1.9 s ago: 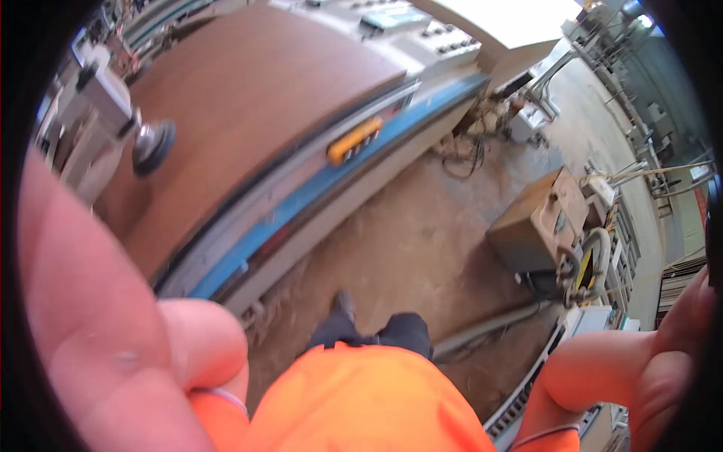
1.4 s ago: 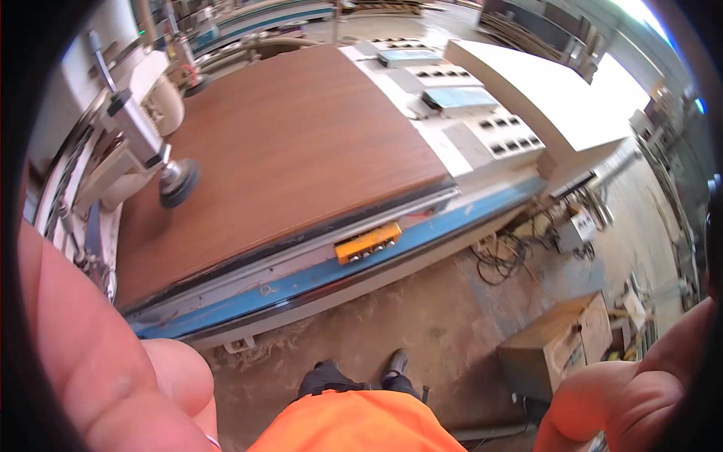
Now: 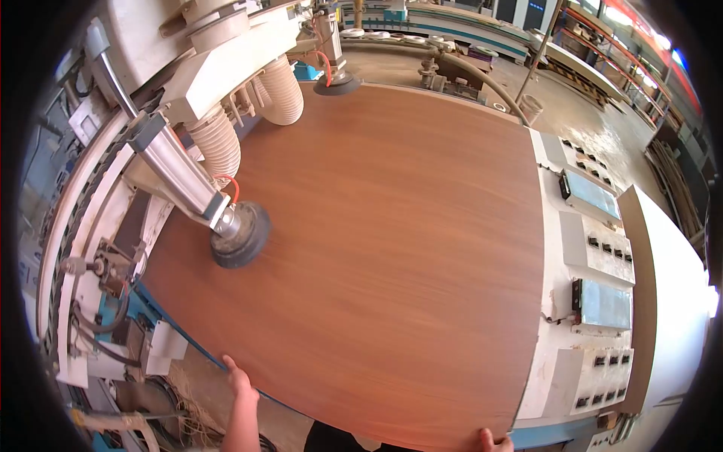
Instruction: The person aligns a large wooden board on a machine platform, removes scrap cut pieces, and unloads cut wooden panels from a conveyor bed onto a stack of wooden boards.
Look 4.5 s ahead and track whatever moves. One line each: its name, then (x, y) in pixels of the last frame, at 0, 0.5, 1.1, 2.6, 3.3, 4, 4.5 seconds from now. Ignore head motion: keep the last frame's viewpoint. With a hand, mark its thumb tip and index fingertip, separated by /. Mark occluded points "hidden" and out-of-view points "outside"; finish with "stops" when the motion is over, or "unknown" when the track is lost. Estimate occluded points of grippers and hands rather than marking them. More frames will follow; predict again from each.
large brown wooden board: (378, 260) (499, 316) (309, 325) (303, 224) (291, 406) (334, 391) (356, 379)
left hand: (221, 357)/(231, 360) outside/(283, 446) (200, 392)/(183, 387) (208, 260)/(202, 257) (205, 364)/(201, 359) (199, 381)/(191, 375) (198, 393)/(189, 384)
right hand: (485, 435)/(492, 442) outside outside (407, 334)/(410, 337) outside outside outside

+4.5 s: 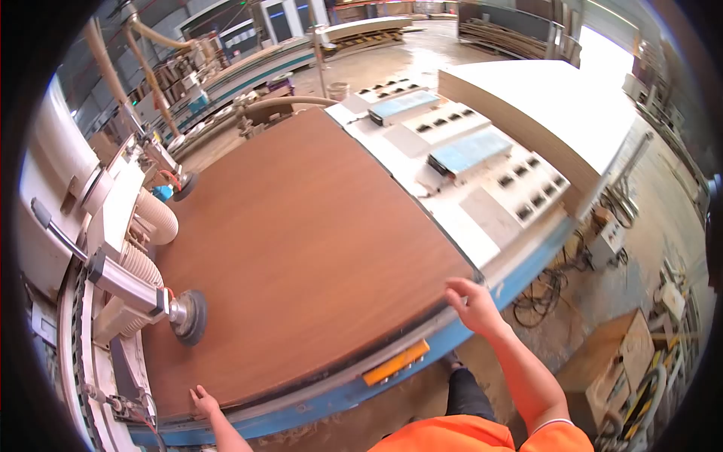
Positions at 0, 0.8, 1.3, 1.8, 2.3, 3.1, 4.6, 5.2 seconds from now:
large brown wooden board: (299, 254) (276, 187) (288, 256) (288, 256) (288, 256) hidden hidden hidden
left hand: (197, 384)/(189, 388) (296, 206)/(276, 205) (304, 239)/(283, 239) outside outside outside unknown
right hand: (443, 301)/(447, 287) (302, 144)/(308, 133) (364, 252)/(358, 235) (402, 415)/(388, 399) outside unknown

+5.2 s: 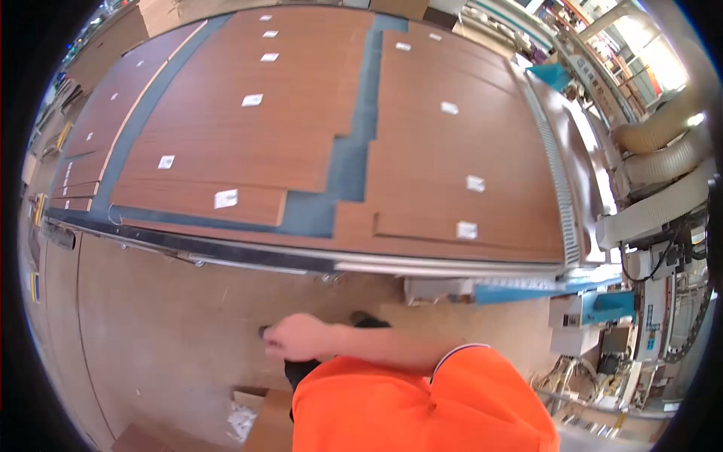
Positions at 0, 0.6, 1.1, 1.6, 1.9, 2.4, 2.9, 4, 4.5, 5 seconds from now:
long branched wooden scrap strip: (418, 247) (418, 247) (510, 226) (532, 229) (524, 216) (390, 266) (78, 379) (62, 338) (51, 316) (36, 228)
left hand: (307, 418)/(311, 420) (254, 278)/(252, 266) (415, 207)/(397, 205) (432, 198)/(418, 207) (408, 170)/(387, 186) (126, 236)/(140, 265) unknown
right hand: (274, 353)/(280, 347) (392, 275)/(397, 280) (581, 198)/(580, 201) (590, 202)/(589, 203) (589, 190)/(589, 191) (575, 167)/(573, 168) (252, 232)/(262, 224) unknown

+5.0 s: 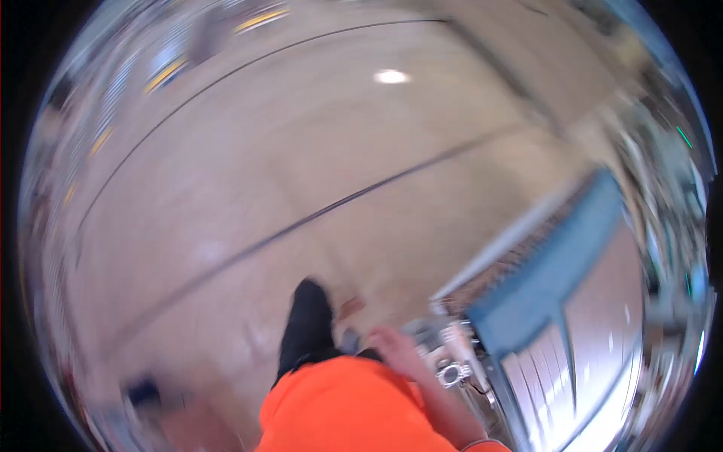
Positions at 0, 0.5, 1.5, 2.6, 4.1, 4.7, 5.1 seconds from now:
left hand: (260, 326)/(263, 333) (355, 163)/(352, 167) unknown
right hand: (375, 338)/(372, 332) (508, 268)/(501, 270) unknown

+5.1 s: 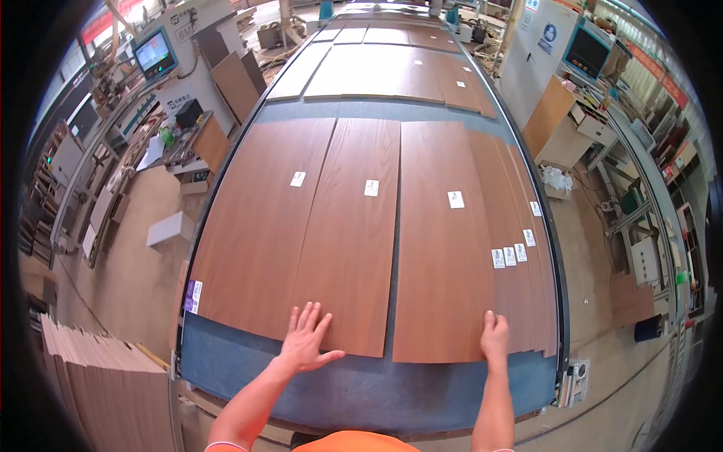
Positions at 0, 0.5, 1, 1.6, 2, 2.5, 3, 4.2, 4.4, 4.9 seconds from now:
brown wooden panel with white label: (441, 232) (427, 245) (340, 229) (358, 221) (383, 271) (401, 358) (397, 373) hidden hidden hidden
left hand: (346, 350)/(334, 312) (380, 342)/(377, 336) (301, 317)/(283, 295) (321, 313)/(299, 295) (345, 372)/(329, 353) (354, 427)/(357, 420) outside/(312, 444) unknown
right hand: (490, 312)/(491, 324) (477, 345)/(472, 349) (369, 349)/(392, 314) (372, 333)/(399, 307) (408, 374)/(432, 361) (444, 451)/(441, 440) (397, 444)/(412, 436) unknown

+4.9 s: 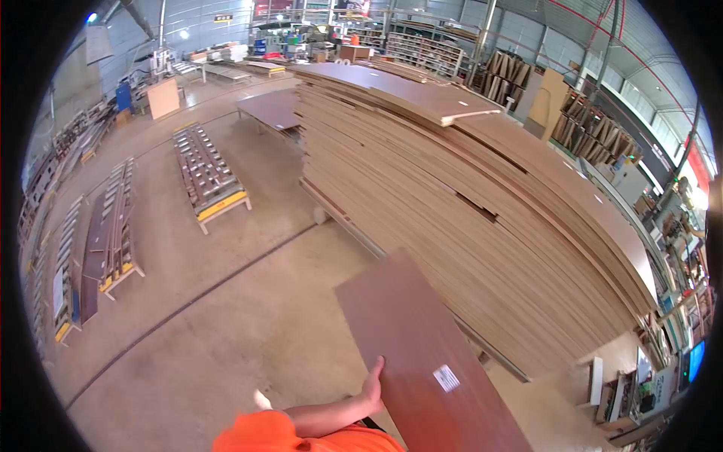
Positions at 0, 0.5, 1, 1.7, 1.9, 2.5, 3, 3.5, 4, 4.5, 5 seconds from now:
brown wooden panel with white label: hidden (325, 228) (305, 112) (332, 58) (322, 59) (317, 57) (320, 56) (345, 48) (360, 62) stops
brown wooden panel with white label: hidden (332, 239) (317, 130) hidden hidden hidden hidden (317, 96) stops

